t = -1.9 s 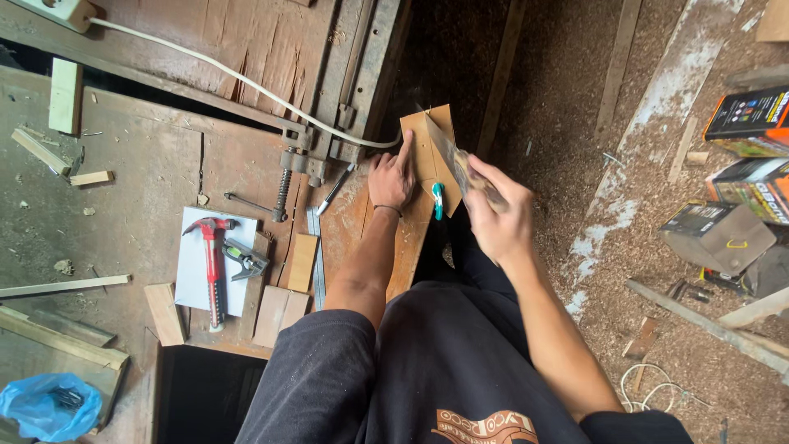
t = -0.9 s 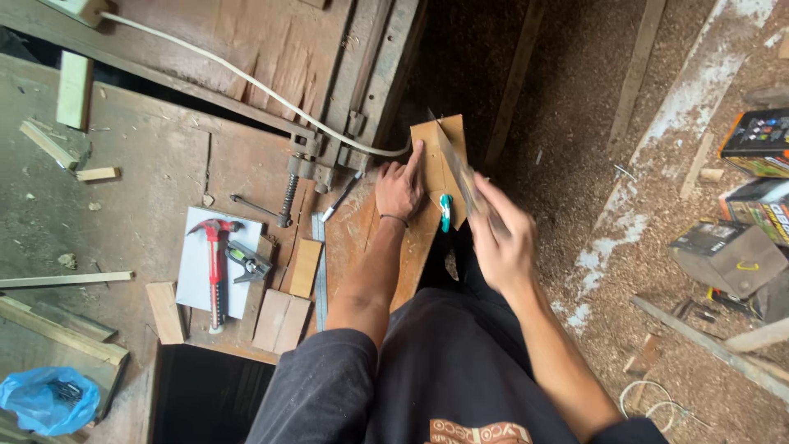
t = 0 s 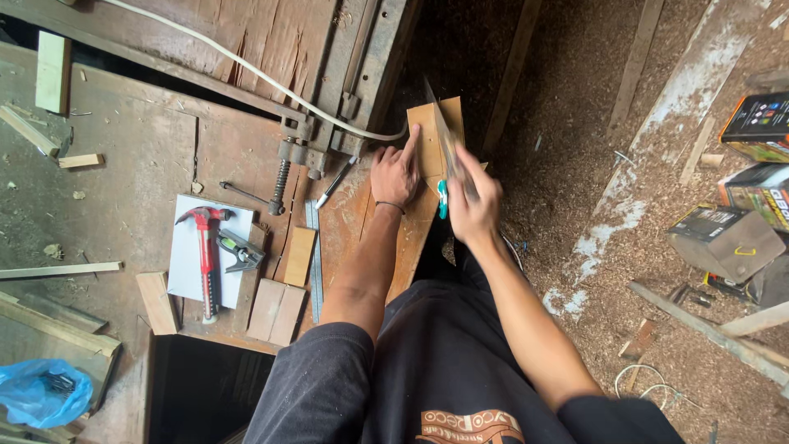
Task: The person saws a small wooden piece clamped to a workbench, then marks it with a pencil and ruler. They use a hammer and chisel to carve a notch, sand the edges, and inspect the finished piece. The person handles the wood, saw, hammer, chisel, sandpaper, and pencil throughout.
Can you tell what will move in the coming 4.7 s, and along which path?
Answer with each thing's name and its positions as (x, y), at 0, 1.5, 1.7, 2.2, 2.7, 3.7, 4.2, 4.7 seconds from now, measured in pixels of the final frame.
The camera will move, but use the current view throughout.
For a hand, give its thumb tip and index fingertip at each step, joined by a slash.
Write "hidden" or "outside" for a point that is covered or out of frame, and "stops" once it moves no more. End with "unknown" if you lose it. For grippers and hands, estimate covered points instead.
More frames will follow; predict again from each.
hand saw with wooden handle: (449, 150) (467, 226) (459, 175) (466, 224) (467, 217) (452, 171) (453, 178) (450, 177)
left hand: (413, 153)/(415, 124) (419, 152)/(420, 127) (417, 155)/(423, 128) (419, 149)/(421, 123) (418, 151)/(420, 125) (417, 152)/(418, 125) (414, 149)/(394, 125) (414, 149)/(403, 140)
right hand: (458, 175)/(462, 144) (464, 259)/(464, 278) (455, 225)/(455, 241) (464, 265)/(464, 267) (466, 260)/(463, 264) (451, 219)/(453, 237) (454, 224)/(455, 238) (454, 232)/(456, 246)

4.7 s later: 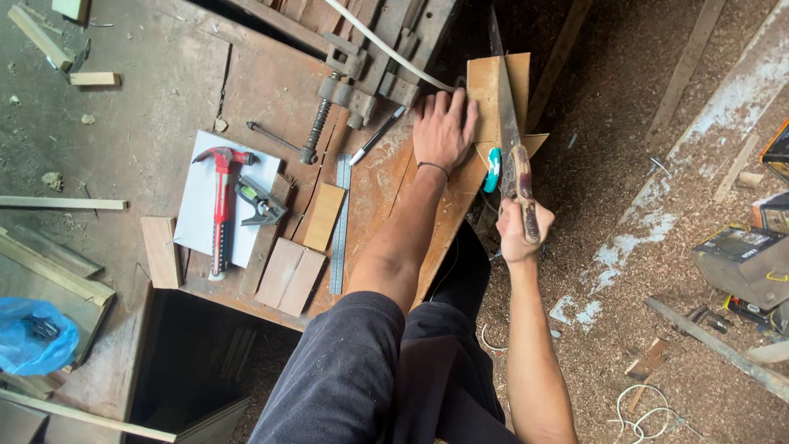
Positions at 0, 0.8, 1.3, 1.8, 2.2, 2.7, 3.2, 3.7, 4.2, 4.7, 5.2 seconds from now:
hand saw with wooden handle: (512, 138) (510, 124) (513, 116) (519, 142) (517, 143) (514, 154) (515, 140) (513, 112) (513, 115) (511, 107) (517, 106)
left hand: (473, 103)/(460, 94) (478, 102)/(460, 65) (479, 105)/(460, 67) (478, 97)/(464, 59) (478, 99)/(465, 65) (478, 102)/(468, 70) (475, 103)/(467, 72) (476, 99)/(468, 71) (475, 105)/(467, 98) stops
right hand: (507, 203)/(507, 218) (504, 187)/(499, 199) (506, 188)/(505, 208) (511, 194)/(510, 217) (510, 197)/(507, 219) (507, 200)/(507, 214) (504, 190)/(500, 207) (506, 156)/(508, 175) (507, 159)/(501, 183) (504, 152)/(501, 176) (506, 148)/(501, 170)

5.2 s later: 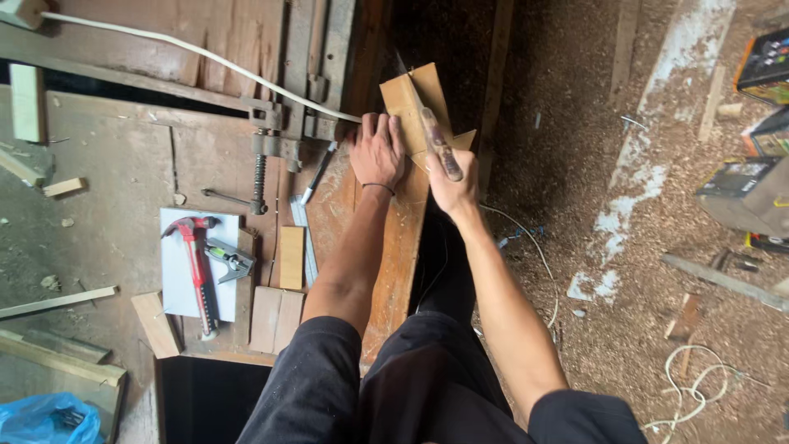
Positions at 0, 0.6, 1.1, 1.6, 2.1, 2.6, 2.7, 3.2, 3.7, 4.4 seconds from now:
hand saw with wooden handle: (427, 116) (433, 138) (432, 139) (438, 152) (435, 155) (434, 155) (459, 190) (455, 171) (455, 161) (424, 128)
right hand: (430, 156)/(431, 176) (438, 182)/(443, 202) (440, 185)/(443, 203) (445, 201)/(449, 217) (444, 195)/(449, 210) (442, 186)/(440, 200) (477, 249)/(471, 253) (475, 222)/(470, 230) (479, 200)/(471, 207) (432, 153)/(435, 167)

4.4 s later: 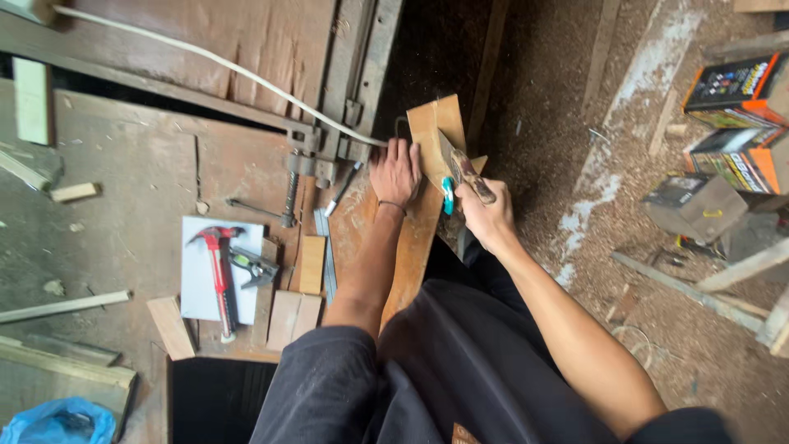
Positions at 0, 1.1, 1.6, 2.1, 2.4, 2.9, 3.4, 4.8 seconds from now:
hand saw with wooden handle: (456, 164) (469, 177) (478, 174) (476, 187) (480, 192) (483, 198) (490, 208) (477, 201)
left hand: (414, 146)/(405, 151) (419, 173)/(408, 163) (416, 157)/(407, 149) (422, 168)/(411, 161) (426, 166)/(414, 163) (423, 160)/(414, 145) (425, 160)/(410, 164) (426, 165)/(412, 167)
right hand: (462, 187)/(464, 199) (480, 207)/(474, 205) (489, 219)/(487, 226) (489, 231)/(491, 245) (488, 222)/(488, 233) (495, 224)/(493, 227) (505, 255)/(504, 269) (485, 230)/(486, 244)

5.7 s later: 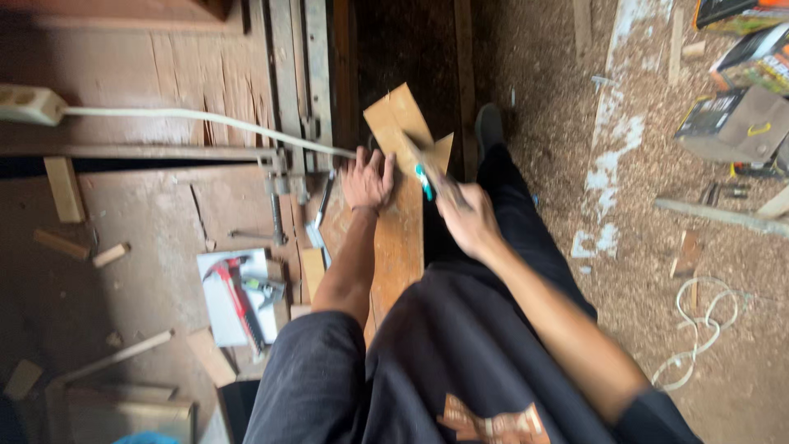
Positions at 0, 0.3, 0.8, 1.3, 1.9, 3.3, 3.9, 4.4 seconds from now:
hand saw with wooden handle: (432, 168) (460, 205) (504, 238) (595, 129) (447, 34) outside (558, 2) (537, 92)
arrow-shaped plywood piece: (406, 133) (406, 133) (406, 133) (406, 133) (406, 133) (446, 69) (455, 79) (435, 137)
left hand: (390, 159)/(380, 165) (392, 159)/(384, 164) (390, 153)/(378, 159) (394, 150)/(382, 152) (424, 164)/(378, 143) (436, 171)/(403, 129) (444, 140)/(419, 113) (408, 127)/(421, 127)
right hand: (438, 200)/(447, 212) (488, 245)/(500, 259) (542, 261)/(564, 283) (588, 163)/(603, 175) (422, 84)/(437, 77) (457, 24)/(476, 13) (495, 22)/(517, 29) (472, 78)/(495, 84)

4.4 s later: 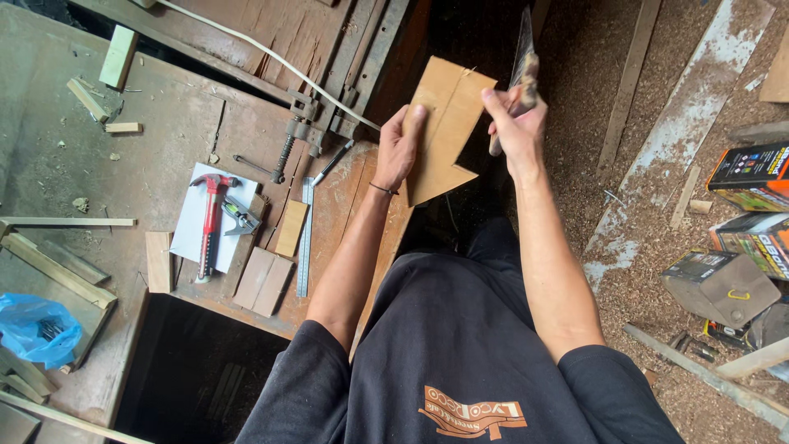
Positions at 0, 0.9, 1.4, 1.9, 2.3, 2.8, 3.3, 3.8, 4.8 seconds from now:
hand saw with wooden handle: (524, 72) (439, 95) (291, 219) (288, 224) (244, 242) stops
arrow-shaped plywood piece: (441, 130) (329, 175) (266, 319) (265, 310) (285, 315) (279, 300) (294, 296) (304, 288) (343, 233)
left hand: (422, 109)/(433, 119) (293, 180)/(311, 175) (278, 329)/(249, 327) (265, 339)/(254, 327) (297, 330)/(257, 303) (217, 313)/(245, 298) (201, 296)/(234, 295) (221, 271)/(251, 284) (353, 252)/(341, 240)
right hand: (489, 90)/(506, 105) (409, 213)/(417, 172) (361, 280)/(347, 269) (357, 274)/(343, 264) (241, 304)/(248, 285) (245, 280)/(277, 276) (263, 325)/(259, 299) (277, 309)/(276, 289) (347, 237)/(348, 224)

